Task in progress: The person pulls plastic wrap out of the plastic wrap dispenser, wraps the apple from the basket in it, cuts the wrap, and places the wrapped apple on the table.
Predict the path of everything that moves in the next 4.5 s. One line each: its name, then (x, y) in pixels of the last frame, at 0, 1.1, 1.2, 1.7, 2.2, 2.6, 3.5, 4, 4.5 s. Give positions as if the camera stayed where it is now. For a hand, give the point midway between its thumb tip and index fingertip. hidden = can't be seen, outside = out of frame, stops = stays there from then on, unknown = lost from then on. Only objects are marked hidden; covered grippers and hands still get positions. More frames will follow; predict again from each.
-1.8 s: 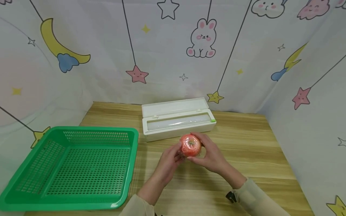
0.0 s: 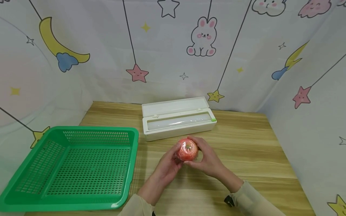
red apple in plastic wrap: (187, 150) (192, 154) (193, 154) (193, 156) (189, 160) (190, 165) (192, 169) (192, 170) hidden
left hand: (180, 144) (186, 150) (186, 151) (186, 153) (184, 156) (184, 161) (187, 165) (187, 166) unknown
right hand: (183, 148) (190, 151) (190, 152) (190, 154) (189, 158) (189, 163) (190, 167) (190, 168) unknown

